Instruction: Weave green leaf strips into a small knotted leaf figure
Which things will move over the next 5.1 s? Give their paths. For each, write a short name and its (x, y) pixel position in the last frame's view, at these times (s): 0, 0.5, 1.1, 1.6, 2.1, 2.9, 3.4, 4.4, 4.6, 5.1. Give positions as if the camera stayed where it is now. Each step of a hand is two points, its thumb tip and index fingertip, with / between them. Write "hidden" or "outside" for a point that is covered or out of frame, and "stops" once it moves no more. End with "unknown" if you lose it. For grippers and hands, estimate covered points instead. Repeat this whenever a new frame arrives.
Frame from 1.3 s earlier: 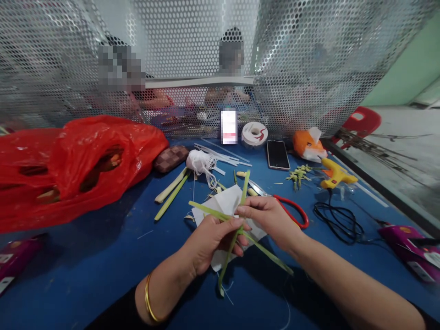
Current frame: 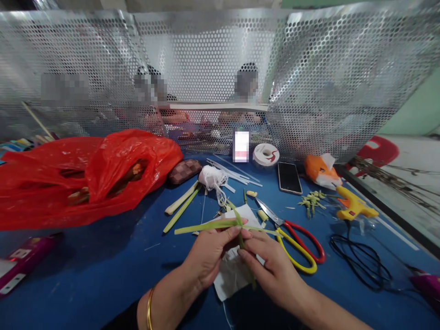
green leaf strips woven into a knot: (239, 225) (237, 224) (236, 224) (242, 225) (240, 226) (238, 230) (242, 232) (254, 256) stops
left hand: (249, 227)/(246, 222) (247, 225)/(242, 220) (246, 224)/(241, 217) (249, 231)/(247, 222) (248, 230)/(245, 223) (251, 233)/(247, 233) (250, 235)/(246, 239) (270, 273)/(274, 291) (272, 272)/(274, 292) (273, 271)/(274, 285)
right hand: (243, 248)/(248, 267) (241, 250)/(253, 269) (240, 257)/(250, 276) (240, 243)/(247, 267) (238, 249)/(244, 269) (251, 240)/(257, 258) (254, 250)/(256, 268) (243, 241)/(253, 246) (241, 243)/(250, 248) (242, 237)/(245, 245)

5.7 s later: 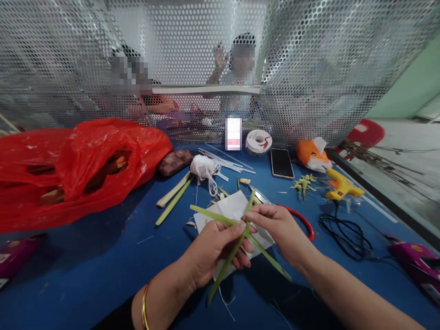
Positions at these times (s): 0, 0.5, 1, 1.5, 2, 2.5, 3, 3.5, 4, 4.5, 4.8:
green leaf strips woven into a knot: (245, 228) (247, 236) (234, 212) (235, 214) (232, 212) (231, 214) (232, 217) (244, 229) (245, 237) (246, 233) (245, 239)
left hand: (248, 223)/(254, 236) (254, 239)/(255, 247) (242, 216)/(242, 210) (244, 220)/(242, 209) (239, 215)/(238, 205) (242, 217)/(239, 211) (239, 219)/(236, 215) (248, 225)/(252, 234) (254, 242)/(252, 246) (248, 229)/(253, 239) (258, 247)/(259, 255)
right hand: (244, 213)/(253, 228) (246, 219)/(253, 232) (259, 209)/(259, 220) (236, 230)/(230, 239) (237, 235)/(241, 249) (240, 224)/(246, 240) (242, 235)/(242, 250) (242, 214)/(250, 224) (242, 217)/(252, 228) (257, 198)/(256, 194) (236, 228)/(238, 235)

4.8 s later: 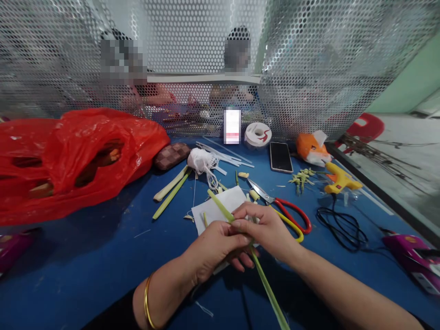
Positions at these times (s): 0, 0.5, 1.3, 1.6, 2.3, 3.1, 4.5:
green leaf strips woven into a knot: (242, 232) (246, 233) (233, 208) (233, 209) (233, 211) (236, 219) (239, 220)
left hand: (256, 240)/(256, 248) (261, 243)/(260, 257) (240, 213)/(243, 208) (239, 214)/(243, 208) (239, 213)/(240, 207) (243, 217)/(245, 221) (243, 224)/(248, 220)
right hand: (234, 222)/(236, 228) (239, 215)/(241, 221) (227, 225)/(221, 234) (228, 226)/(232, 242) (229, 230)/(228, 243) (242, 202)/(239, 208) (239, 211)/(236, 207)

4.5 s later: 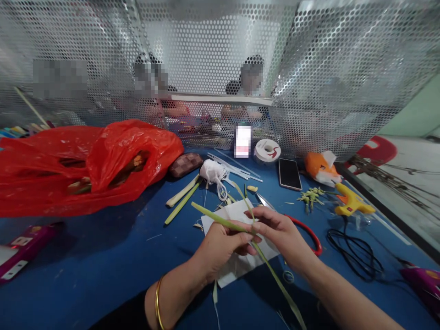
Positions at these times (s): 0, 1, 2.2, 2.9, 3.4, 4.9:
green leaf strips woven into a knot: (250, 232) (256, 223) (260, 230) (239, 215) (241, 217) (253, 252)
left hand: (254, 236)/(258, 233) (253, 237)/(255, 226) (247, 225)/(249, 212) (241, 212)/(245, 211) (244, 215)/(243, 210) (260, 260)/(262, 268)
right hand: (250, 222)/(247, 218) (256, 217)/(255, 219) (258, 220)/(264, 231) (272, 220)/(267, 226) (254, 228)/(253, 235) (245, 239)/(248, 243)

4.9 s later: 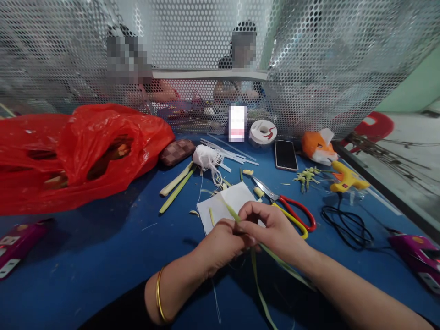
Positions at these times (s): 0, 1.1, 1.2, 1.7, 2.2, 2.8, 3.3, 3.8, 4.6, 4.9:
green leaf strips woven into a knot: (247, 234) (224, 212) (222, 209) (231, 219) (237, 213) (240, 212) (234, 212) (232, 215) stops
left hand: (254, 241)/(257, 248) (229, 196)/(234, 195) (225, 194)/(231, 193) (241, 204)/(242, 203) (238, 201)/(242, 203) (235, 200)/(241, 200) (233, 202)/(239, 201) (231, 204)/(237, 205) (238, 205)/(241, 205) (238, 204)/(240, 204)
right hand: (239, 222)/(242, 226) (235, 243)/(225, 238) (235, 240)/(227, 236) (228, 245)/(221, 246) (249, 206)/(249, 211) (254, 207)/(256, 209) (251, 212)/(237, 208) (241, 227)/(237, 214) (245, 224)/(239, 224) (246, 226)/(238, 226)

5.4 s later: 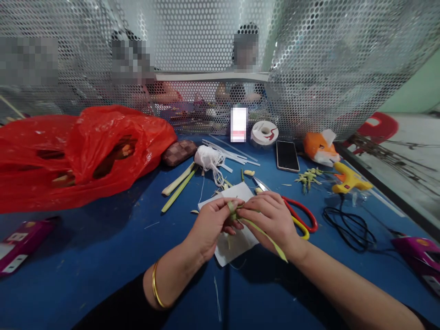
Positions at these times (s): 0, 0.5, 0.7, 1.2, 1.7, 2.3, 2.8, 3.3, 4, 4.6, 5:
green leaf strips woven into a knot: (234, 213) (241, 213) (242, 215) (237, 213) (239, 217) (238, 216) (235, 211) (241, 218) (241, 218) (242, 219) (245, 219)
left hand: (243, 201)/(244, 203) (248, 205)/(252, 205) (251, 208)/(253, 209) (243, 204)/(241, 210) (246, 209)/(243, 217) (246, 207)/(244, 214) (242, 202)/(242, 210) (250, 212)/(247, 219) (248, 215)/(246, 219) (251, 217)/(252, 217) (245, 217)/(250, 215)
right hand: (247, 213)/(237, 216) (251, 213)/(246, 215) (250, 208)/(251, 207) (282, 207)/(267, 187) (268, 205)/(266, 197) (278, 187)/(261, 184) (256, 209)/(250, 213) (270, 213)/(259, 217) (256, 212)/(267, 223) (262, 211)/(272, 224) (266, 214)/(275, 221)

